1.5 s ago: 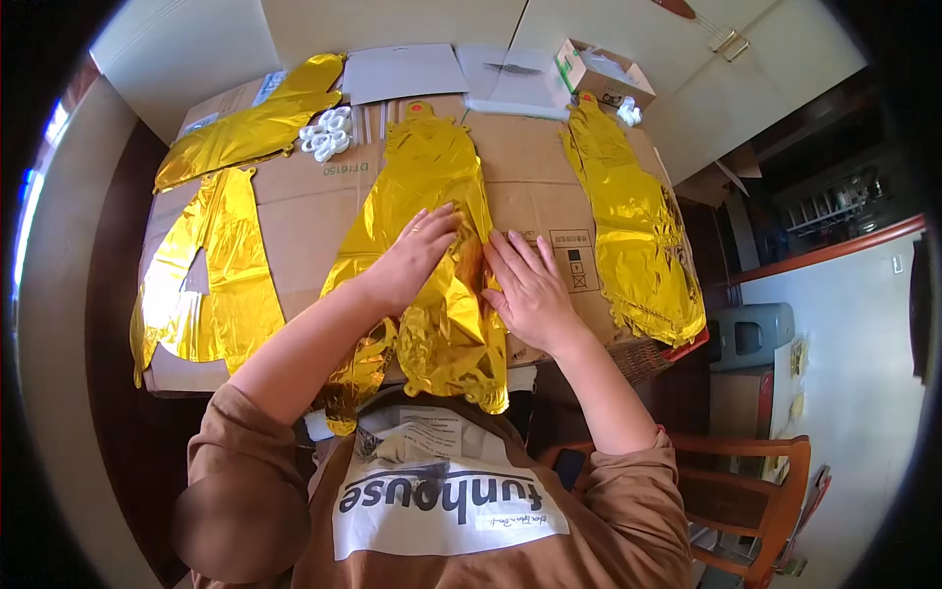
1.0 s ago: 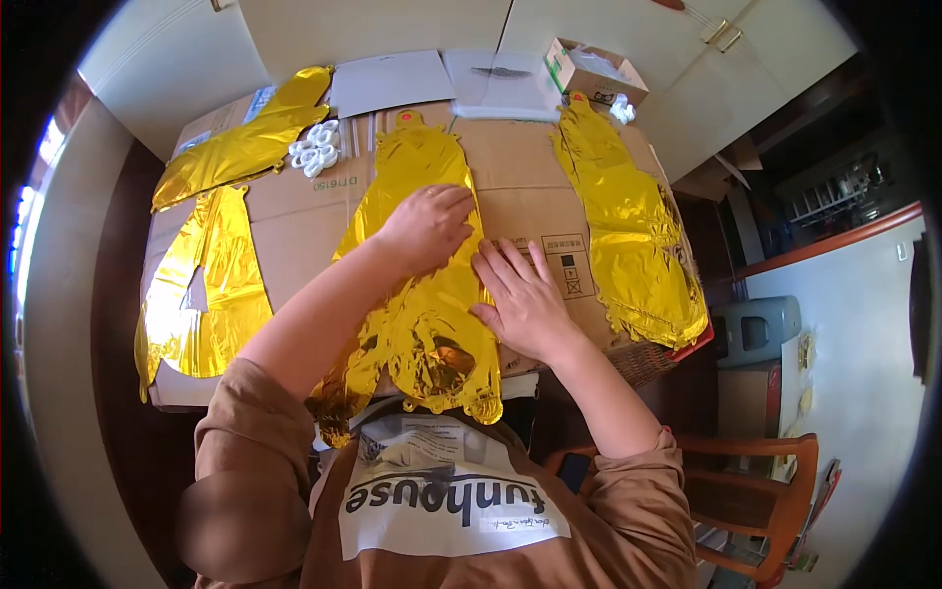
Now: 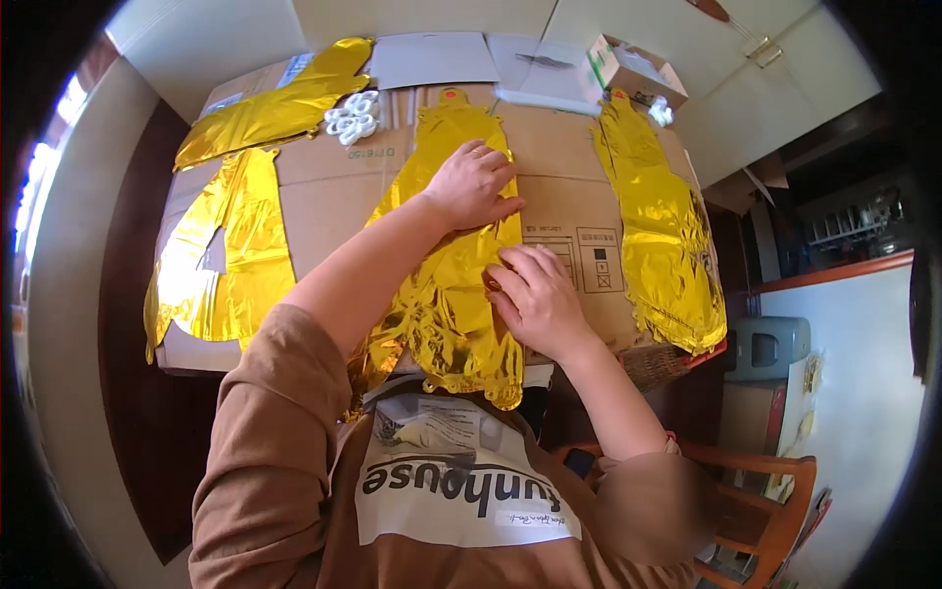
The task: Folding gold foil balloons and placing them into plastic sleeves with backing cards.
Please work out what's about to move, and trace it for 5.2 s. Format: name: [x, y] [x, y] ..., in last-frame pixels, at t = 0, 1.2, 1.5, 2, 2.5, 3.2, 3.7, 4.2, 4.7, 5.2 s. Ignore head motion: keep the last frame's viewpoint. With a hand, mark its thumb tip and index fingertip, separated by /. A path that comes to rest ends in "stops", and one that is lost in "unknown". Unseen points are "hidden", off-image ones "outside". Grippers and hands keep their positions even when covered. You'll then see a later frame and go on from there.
folded gold foil balloons: [459, 253] [472, 241] [465, 238] [470, 237] [469, 239] [476, 237] [476, 236] [459, 307] [464, 313] [475, 331]
FALL printed backing card: [431, 59] [431, 59] [431, 59] [431, 59] [431, 59] [431, 59] [447, 52] [471, 229] [458, 241] [478, 263]
left hand: [520, 202]/[513, 172] [461, 410]/[458, 390] [412, 284]/[409, 236] [423, 286]/[428, 233] [416, 207]/[412, 160] [419, 204]/[418, 158] [419, 200]/[421, 158] [410, 232]/[411, 195] [429, 275]/[441, 253] [445, 295]/[460, 276]
right hand: [499, 293]/[497, 267] [500, 292]/[492, 264] [502, 287]/[491, 263] [437, 328]/[424, 299] [436, 333]/[425, 304] [461, 89]/[459, 63] [477, 59]/[476, 62] [498, 269]/[490, 270] [530, 366]/[538, 377] [509, 392]/[498, 382]

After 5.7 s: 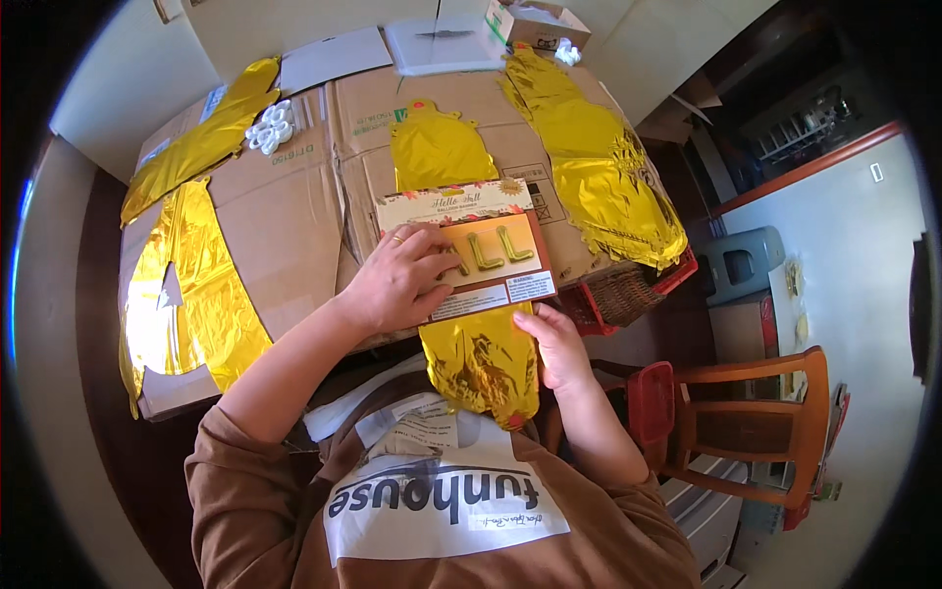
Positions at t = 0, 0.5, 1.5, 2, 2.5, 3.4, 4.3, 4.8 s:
folded gold foil balloons: [465, 272] [468, 269] [437, 228] stops
FALL printed backing card: [467, 249] [473, 257] [438, 225] stops
left hand: [439, 289]/[455, 260] [449, 300]/[463, 271] [361, 279]/[351, 246] [403, 276]/[398, 227] [405, 289]/[402, 242] [396, 257]/[387, 230] [416, 270]/[403, 203] [445, 165]/[453, 155]
right hand: [517, 315]/[511, 311] [523, 302]/[513, 299] [501, 257]/[504, 245] [486, 269]/[483, 234] [498, 261]/[490, 222] [446, 310]/[433, 279] [498, 262]/[491, 239] [497, 265]/[488, 241]

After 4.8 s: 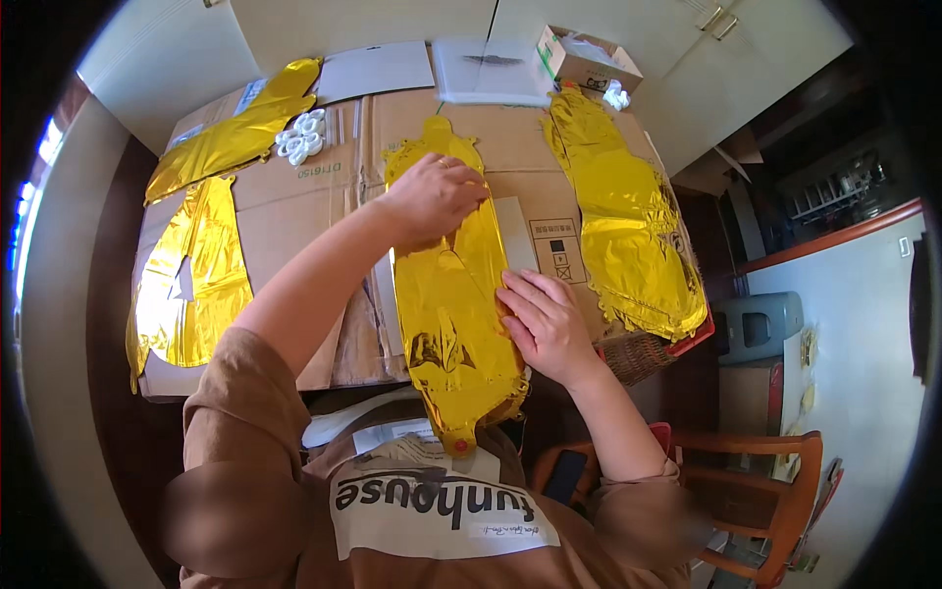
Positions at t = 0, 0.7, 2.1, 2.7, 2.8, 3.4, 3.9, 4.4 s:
FALL printed backing card: [462, 261] [462, 261] [462, 261] [462, 261] [462, 261] [469, 290] [472, 291] [475, 314]
left hand: [474, 206]/[483, 195] [476, 214]/[489, 200] [400, 276]/[403, 236] [395, 255]/[387, 225] [392, 314]/[389, 280] [420, 381]/[417, 346] [418, 373]/[418, 348] [414, 377]/[420, 368]
right hand: [510, 318]/[504, 293] [512, 316]/[507, 290] [409, 378]/[405, 330] [467, 350]/[458, 316] [515, 316]/[513, 297] [521, 360]/[516, 324] [527, 351]/[521, 329] [533, 368]/[530, 354]

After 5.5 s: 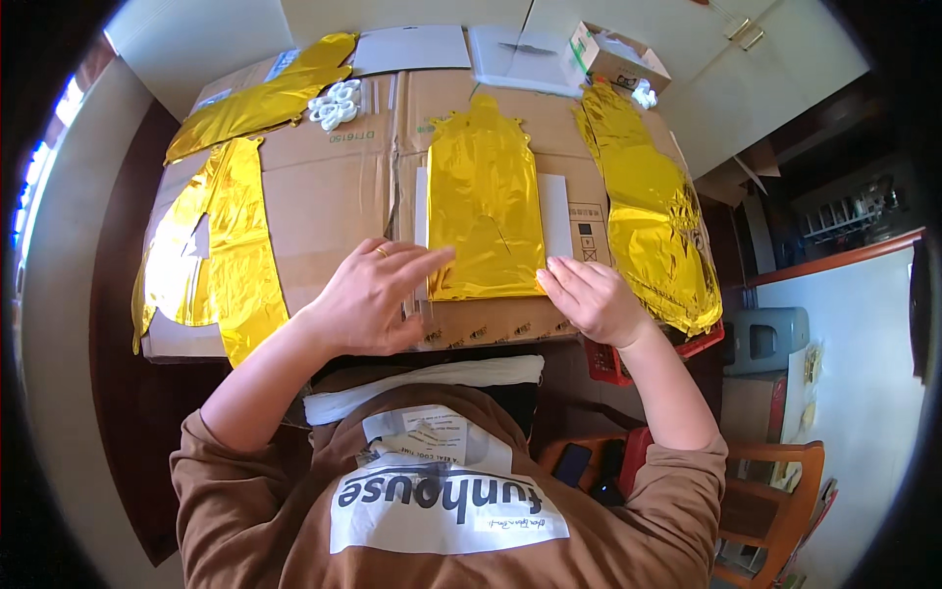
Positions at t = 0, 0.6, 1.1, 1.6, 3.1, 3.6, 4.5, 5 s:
FALL printed backing card: [493, 233] [498, 231] [498, 231] [498, 231] [498, 231] [498, 230] [606, 350] [489, 275]
left hand: [418, 306]/[442, 255] [508, 276]/[489, 203] [494, 259]/[478, 199] [516, 210]/[531, 164] [512, 262]/[484, 193] unknown
right hand: [559, 291]/[548, 274] [541, 316]/[550, 277] [504, 286]/[528, 231] [501, 287]/[527, 232] [575, 207]/[585, 184] [561, 195]/[571, 196] [662, 296]/[666, 306] [574, 242]/[584, 216]

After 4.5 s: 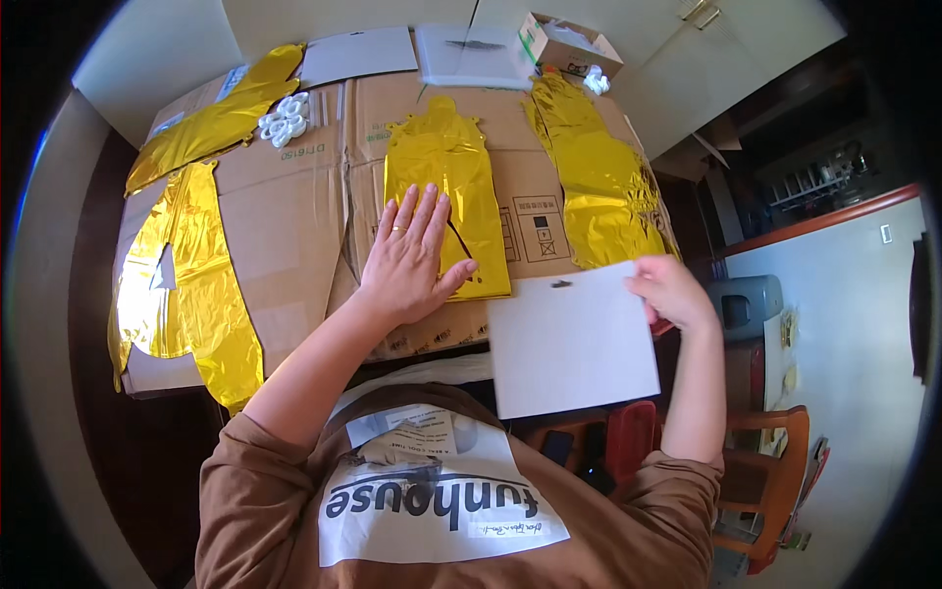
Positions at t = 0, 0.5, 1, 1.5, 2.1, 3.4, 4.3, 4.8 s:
FALL printed backing card: [573, 342] [449, 278] stops
left hand: [470, 263]/[438, 197] [470, 272]/[444, 206] [454, 287]/[448, 218] [449, 274]/[436, 206] [433, 300]/[422, 229] [413, 302]/[402, 221] [457, 173]/[466, 123] [429, 240]/[438, 176]
right hand: [626, 282]/[631, 292] [532, 237]/[540, 210] [466, 352]/[491, 286] [464, 352]/[490, 289] [463, 298]/[478, 239] [454, 292]/[480, 229] stops

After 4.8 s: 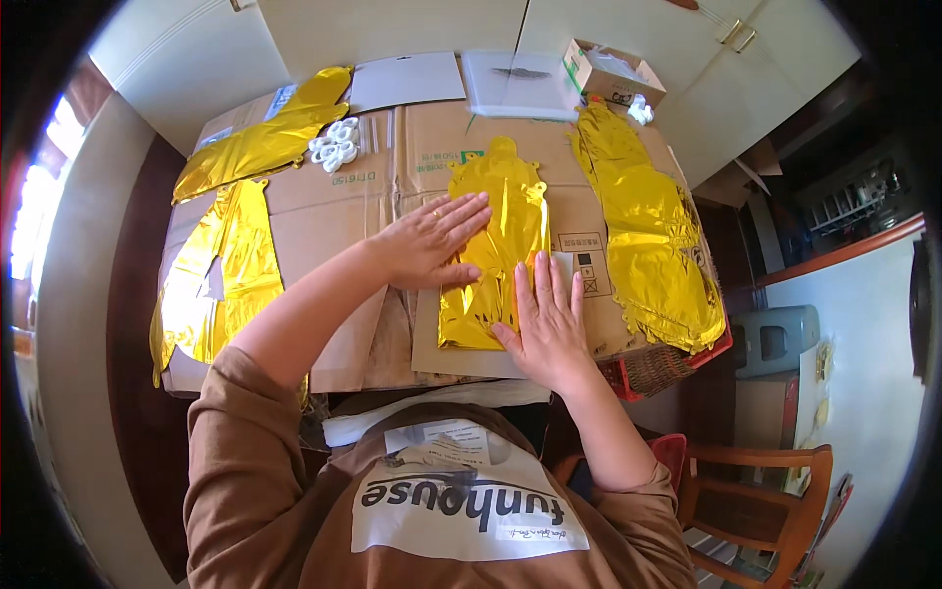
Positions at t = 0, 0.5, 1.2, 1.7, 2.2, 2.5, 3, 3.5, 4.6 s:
folded gold foil balloons: [495, 247] [501, 246] [512, 255] [511, 256] [510, 258] [509, 259] [508, 278] [459, 366] [469, 410]
FALL printed backing card: [493, 311] [499, 312] [504, 311] [502, 311] [499, 310] [495, 311] [494, 334] [461, 420] [465, 461]
left hand: [474, 272]/[485, 209] [500, 301]/[482, 235] [499, 323]/[481, 251] [498, 322]/[480, 247] [498, 318]/[478, 245] [501, 317]/[478, 244] [494, 340]/[481, 269] [393, 396]/[407, 385] [417, 433]/[410, 369]
right hand: [495, 326]/[525, 264] [497, 321]/[530, 263] [523, 304]/[561, 258] [506, 286]/[550, 239] [506, 334]/[538, 278] [567, 358]/[599, 329] [536, 370]/[527, 363] [514, 443]/[510, 431] [528, 415]/[538, 369]

